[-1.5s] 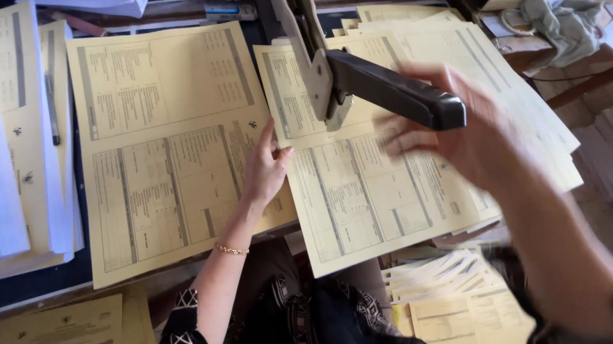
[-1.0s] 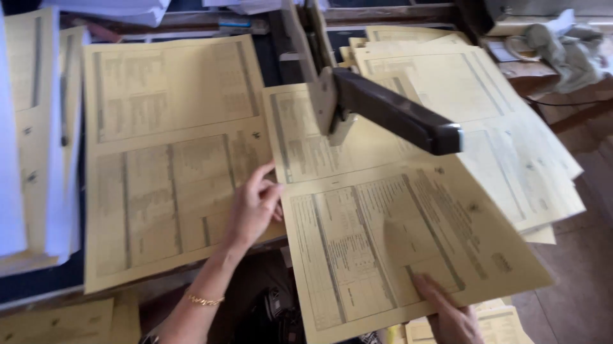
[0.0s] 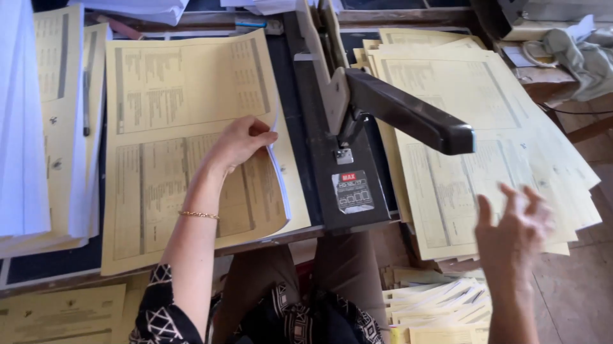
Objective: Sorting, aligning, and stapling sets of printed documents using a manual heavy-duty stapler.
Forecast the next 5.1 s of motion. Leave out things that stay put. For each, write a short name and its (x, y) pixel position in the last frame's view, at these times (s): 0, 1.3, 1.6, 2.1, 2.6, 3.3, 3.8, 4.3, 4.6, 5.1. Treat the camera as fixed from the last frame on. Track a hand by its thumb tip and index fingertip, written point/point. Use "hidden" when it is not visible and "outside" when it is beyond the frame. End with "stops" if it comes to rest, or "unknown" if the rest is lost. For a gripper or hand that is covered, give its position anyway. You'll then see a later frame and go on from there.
yellow printed document set: (192, 143) (206, 147) (244, 185) (162, 89) (197, 179) (255, 190) (303, 165) (303, 162) stops
heavy-duty stapler with black lever: (383, 103) (383, 103) (383, 103) (383, 103) (383, 103) (383, 103) (383, 103) (383, 103) (378, 103) (359, 120)
left hand: (276, 134)/(271, 137) (240, 149)/(242, 134) (148, 202)/(113, 167) (28, 175)/outside (120, 201)/(118, 190) (204, 200)/(194, 187) (237, 163)/(203, 115) (243, 168)/(254, 143) (244, 165)/(250, 139) (238, 166)/(238, 126)
right hand: (479, 198)/(504, 189) (269, 157)/(269, 153) (317, 190)/(311, 179) (299, 124)/(294, 88) (310, 184)/(308, 168) (341, 202)/(337, 190) (376, 176)/(383, 155) (418, 115)/(406, 98) (383, 122)/(372, 90) (358, 171)/(361, 118)

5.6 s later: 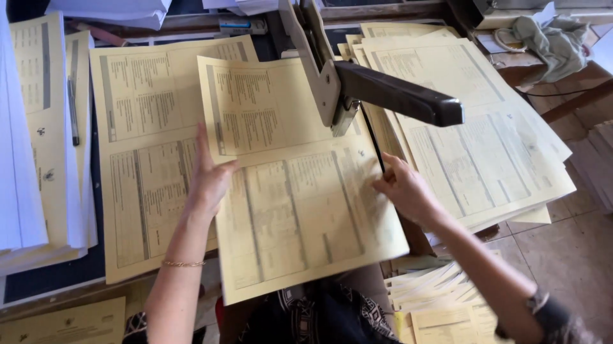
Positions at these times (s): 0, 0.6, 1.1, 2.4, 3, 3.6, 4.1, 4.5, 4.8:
yellow printed document set: (297, 158) (364, 149) (369, 143) (364, 142) (361, 147) (434, 161) (463, 122) stops
yellow printed document set: (172, 143) (172, 143) (172, 143) (172, 143) (172, 143) (172, 143) (190, 146) stops
heavy-duty stapler with black lever: (374, 88) (374, 88) (374, 88) (349, 105) (375, 90) stops
left hand: (235, 162)/(199, 119) (289, 147)/(268, 115) (290, 137)/(281, 114) (289, 139)/(278, 115) (286, 138)/(276, 114) (273, 142)/(273, 129) (279, 127)/(260, 134) (277, 130)/(264, 131) (271, 131)/(265, 134)
right hand: (368, 189)/(377, 157) (443, 168)/(443, 144) (446, 161)/(444, 144) (352, 166)/(356, 119) (397, 161)/(386, 184) (495, 223)/(489, 211) (524, 202)/(555, 202) (405, 190)/(414, 159) (402, 191)/(415, 154)

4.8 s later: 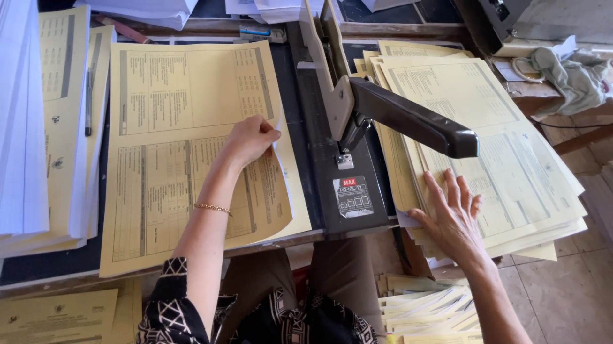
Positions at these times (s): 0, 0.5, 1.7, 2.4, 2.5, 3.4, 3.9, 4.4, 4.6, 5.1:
yellow printed document set: (199, 143) (205, 153) (170, 123) (210, 177) (241, 193) (306, 168) (308, 167) (309, 171) (308, 167) (259, 178)
heavy-duty stapler with black lever: (388, 108) (388, 108) (388, 108) (388, 108) (388, 108) (388, 108) (389, 109) (370, 128) (375, 120) (388, 114)
left hand: (281, 136)/(275, 138) (284, 142)/(280, 144) (66, 177)/outside (118, 187)/(104, 154) (172, 205)/(169, 202) (248, 163)/(253, 138) (247, 163)/(250, 141) (245, 165)/(251, 143) (246, 165)/(248, 140) (193, 172)/(196, 141)
right hand: (408, 210)/(425, 173) (269, 185)/(279, 166) (307, 170)/(306, 149) (318, 187)/(322, 185) (330, 207)/(322, 190) (379, 179)/(387, 157) (394, 107)/(378, 97) (364, 184)/(377, 137) (374, 156)/(379, 105) (352, 56)/(351, 56)

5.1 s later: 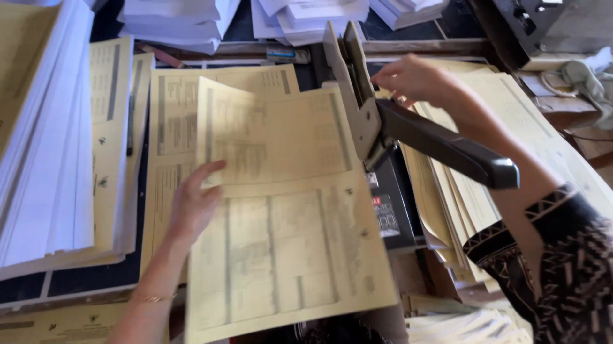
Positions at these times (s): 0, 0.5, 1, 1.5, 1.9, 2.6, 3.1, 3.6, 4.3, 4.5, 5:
yellow printed document set: (283, 196) (238, 188) stops
strip of staples: hidden hidden hidden hidden (337, 38) (355, 76) (356, 82) hidden hidden hidden hidden
left hand: (223, 192)/(226, 162) (208, 139)/(220, 113) (277, 57)/(259, 54) (263, 51)/(267, 53) (331, 42)/(332, 35) (307, 88)/(308, 76) (306, 90)/(307, 78) (303, 91)/(307, 79) stops
right hand: (375, 79)/(374, 79) (350, 68)/(340, 53) (343, 26)/(333, 20) (346, 13)/(344, 2) (345, 40)/(341, 35) (359, 82)/(362, 77) (357, 86)/(361, 82) (381, 93)/(361, 97) (343, 20)/outside (341, 27)/outside (357, 56)/(352, 59)

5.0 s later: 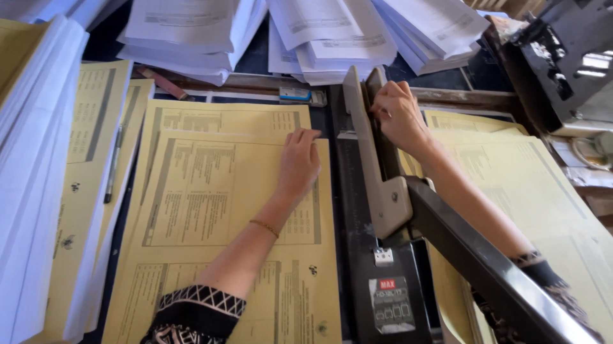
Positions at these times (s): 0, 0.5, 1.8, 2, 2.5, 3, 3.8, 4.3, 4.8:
yellow printed document set: (230, 250) (240, 258) (179, 252) (193, 252) (325, 306) (348, 275) (346, 270) (344, 271) (350, 278)
heavy-duty stapler with black lever: (443, 222) (443, 222) (443, 222) (443, 222) (443, 222) (443, 222) (443, 222) (441, 266) (460, 256)
left hand: (312, 144)/(319, 135) (337, 164)/(327, 146) outside outside outside/(205, 322) (283, 304)/(295, 266) (276, 301)/(288, 263) (279, 295)/(287, 256) (282, 306)/(269, 244)
right hand: (381, 113)/(376, 115) (427, 337)/outside outside (374, 340)/(367, 302) outside/(441, 322) (431, 310)/(436, 278) (461, 299)/(458, 270) outside/(453, 254) (481, 276)/(461, 218)

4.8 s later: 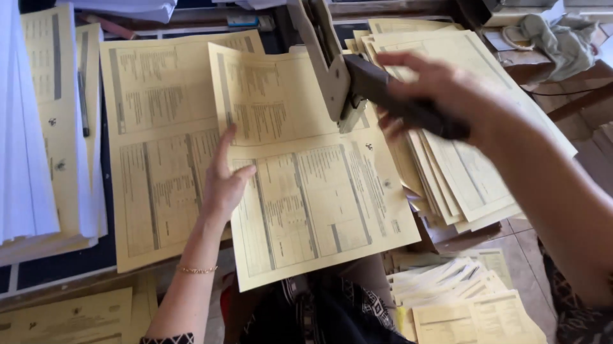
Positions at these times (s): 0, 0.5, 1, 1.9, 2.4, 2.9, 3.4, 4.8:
yellow printed document set: (311, 148) (328, 159) (378, 140) (378, 138) (379, 136) (389, 151) (465, 144) (467, 112)
heavy-duty stapler with black lever: (383, 91) (382, 83) (382, 83) (384, 81) (361, 99) (386, 83) stops
left hand: (255, 164)/(235, 120) (267, 171)/(233, 125) (306, 145)/(286, 114) (307, 139)/(290, 108) (305, 145)/(289, 117) (333, 180)/(302, 161) (429, 186)/(428, 168) (466, 151)/(411, 155)
right hand: (389, 84)/(377, 57) (404, 180)/(408, 150) (458, 151)/(453, 141) (383, 76)/(380, 44) (359, 159)/(364, 108) (482, 97)/(435, 80) (560, 225)/(576, 216) (577, 122)/(563, 140)

